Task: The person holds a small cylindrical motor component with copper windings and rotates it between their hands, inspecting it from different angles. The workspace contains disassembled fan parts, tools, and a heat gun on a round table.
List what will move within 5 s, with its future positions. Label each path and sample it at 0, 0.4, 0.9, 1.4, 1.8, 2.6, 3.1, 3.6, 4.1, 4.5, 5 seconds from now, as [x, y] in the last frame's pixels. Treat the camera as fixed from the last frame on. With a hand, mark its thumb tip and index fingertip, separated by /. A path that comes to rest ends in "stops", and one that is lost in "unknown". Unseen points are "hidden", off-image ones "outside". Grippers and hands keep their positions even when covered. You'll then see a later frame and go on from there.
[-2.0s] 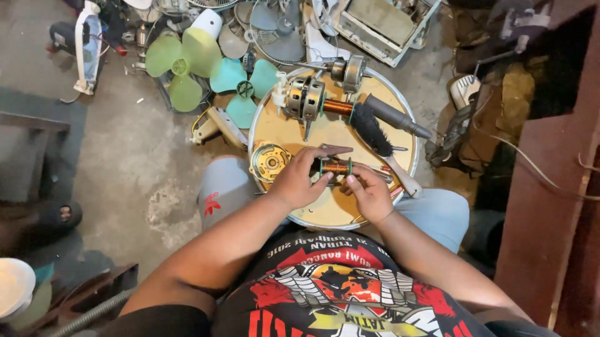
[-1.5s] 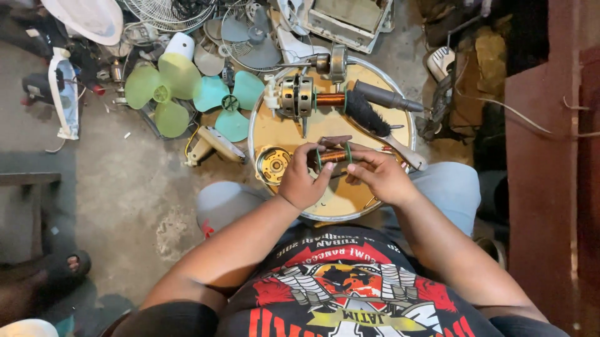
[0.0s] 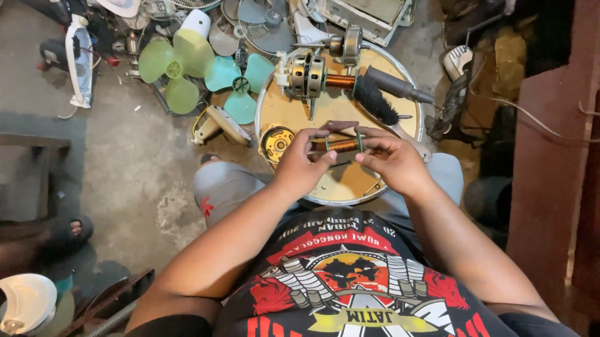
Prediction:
green spool of copper wire: [343, 145] [343, 151] [343, 155] [349, 158] [347, 159] [347, 164] [349, 161] [349, 156] [347, 155] [346, 160] [338, 161]
left hand: [334, 154]/[327, 133] [330, 160]/[321, 139] [331, 171]/[326, 138] [336, 174]/[333, 141] [337, 170]/[333, 142] [338, 178]/[336, 152] [341, 176]/[332, 143] [341, 165]/[334, 143] [336, 164]/[329, 142] [339, 162]/[336, 148] [334, 174]/[325, 148]
right hand: [357, 159]/[359, 144] [353, 162]/[354, 149] [355, 169]/[357, 154] [365, 161]/[364, 157] [363, 166]/[363, 158] [361, 171]/[364, 164] [362, 162]/[363, 155] [358, 168]/[362, 155] [359, 166]/[360, 153] [359, 167]/[357, 159] [351, 174]/[351, 158]

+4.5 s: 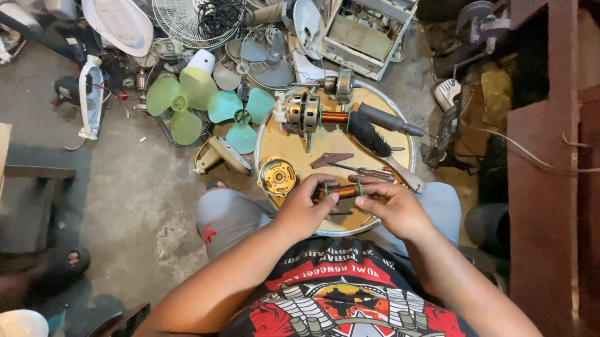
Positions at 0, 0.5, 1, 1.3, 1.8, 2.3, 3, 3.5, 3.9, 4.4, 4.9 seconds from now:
left hand: [336, 194]/[334, 180] [331, 206]/[323, 180] [333, 200]/[327, 182] [333, 201]/[327, 182] [336, 202]/[329, 182] [336, 197]/[327, 176] [344, 193]/[341, 180] [338, 187]/[330, 173] [339, 199]/[329, 170] [332, 189]/[327, 169] [334, 193]/[325, 175]

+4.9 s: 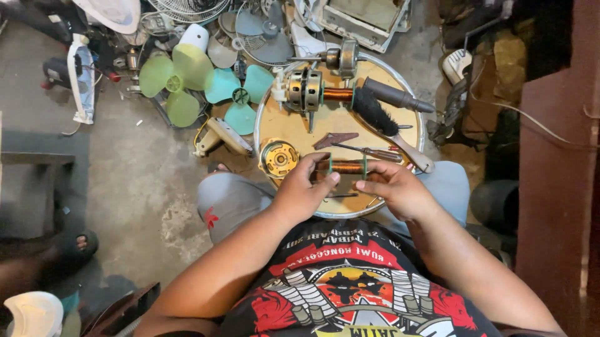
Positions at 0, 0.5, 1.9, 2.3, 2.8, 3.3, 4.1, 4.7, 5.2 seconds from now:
green spool of copper wire: [348, 168] [347, 170] [342, 168] [338, 175] [341, 177] [346, 180] [345, 185] [345, 187] [342, 192]
left hand: [338, 177]/[328, 158] [340, 180]/[331, 171] [332, 184]/[317, 160] [331, 184]/[324, 159] [335, 194]/[326, 162] [338, 197]/[333, 163] [334, 195]/[331, 165] [336, 203]/[335, 168] [342, 193]/[331, 171]
right hand: [353, 185]/[352, 167] [356, 184]/[351, 175] [350, 186]/[348, 168] [352, 192]/[351, 174] [362, 188]/[365, 156] [369, 178]/[360, 157] [361, 200]/[362, 161] [363, 195]/[361, 165] [353, 211]/[354, 180]

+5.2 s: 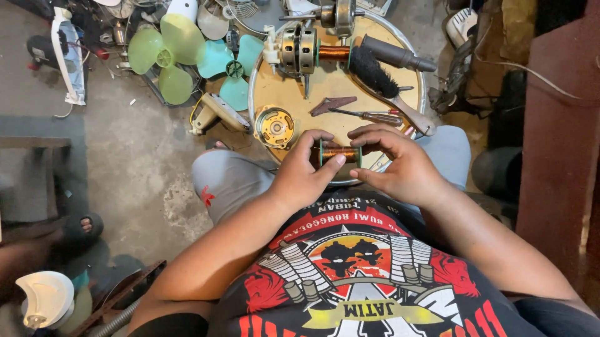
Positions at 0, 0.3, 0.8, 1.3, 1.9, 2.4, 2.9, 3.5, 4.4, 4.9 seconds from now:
green spool of copper wire: [340, 154] [344, 156] [345, 156] [341, 164] [331, 174] [311, 141] [327, 158] [310, 134] [334, 160] [334, 157]
left hand: [340, 156]/[329, 134] [342, 160]/[332, 137] [342, 167]/[335, 136] [339, 169]/[338, 147] [319, 170]/[327, 152] [302, 142]/[298, 128] [325, 154]/[322, 137] [304, 134]/[295, 124] [332, 169]/[326, 149] [330, 154]/[328, 134]
right hand: [352, 173]/[353, 141] [364, 160]/[360, 131] [364, 162]/[356, 130] [354, 164]/[349, 137] [335, 150]/[320, 131] [335, 164]/[334, 159] [340, 150]/[343, 144] [333, 161]/[333, 150] [358, 142]/[345, 120] [352, 175]/[353, 117]

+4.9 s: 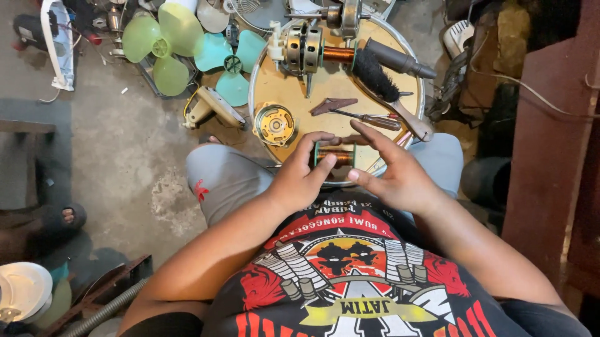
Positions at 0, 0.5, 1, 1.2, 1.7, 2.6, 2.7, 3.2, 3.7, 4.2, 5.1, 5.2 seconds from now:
green spool of copper wire: [335, 156] [331, 158] [331, 158] [335, 156] [341, 161] [348, 160] [348, 160] [349, 157] [343, 146] [340, 138] stops
left hand: [332, 154]/[330, 134] [326, 153]/[326, 139] [325, 154]/[325, 140] [331, 154]/[328, 135] [335, 161]/[334, 138] [338, 167]/[333, 142] [338, 168]/[332, 144] [341, 167]/[338, 144] [336, 154]/[333, 132] stops
right hand: [352, 176]/[356, 117] [383, 155]/[359, 157] [384, 153]/[376, 176] [375, 145]/[359, 129] [358, 180]/[362, 142] [361, 171]/[364, 139] [361, 171]/[364, 140] [360, 162]/[366, 132] [354, 148]/[356, 128] [356, 140]/[354, 122] [357, 131]/[353, 121] [356, 130]/[354, 119]

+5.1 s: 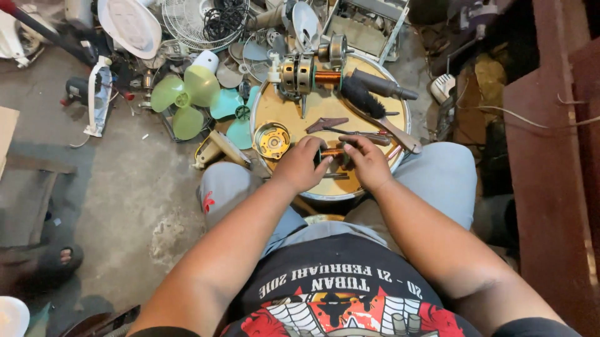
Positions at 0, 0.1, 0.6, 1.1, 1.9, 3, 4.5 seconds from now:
green spool of copper wire: [331, 154] [331, 150] [335, 142] [340, 149] [334, 150] [332, 147] [335, 145]
left hand: [328, 161]/[323, 147] [328, 159]/[323, 143] [328, 145]/[328, 129] [335, 162]/[327, 131] [327, 160]/[324, 135] [329, 160]/[324, 133] [329, 157]/[322, 130]
right hand: [348, 145]/[344, 137] [346, 143]/[345, 135] [347, 149]/[351, 121] [348, 159]/[351, 133] [348, 153]/[348, 131] [339, 160]/[345, 135] [341, 159]/[350, 136]

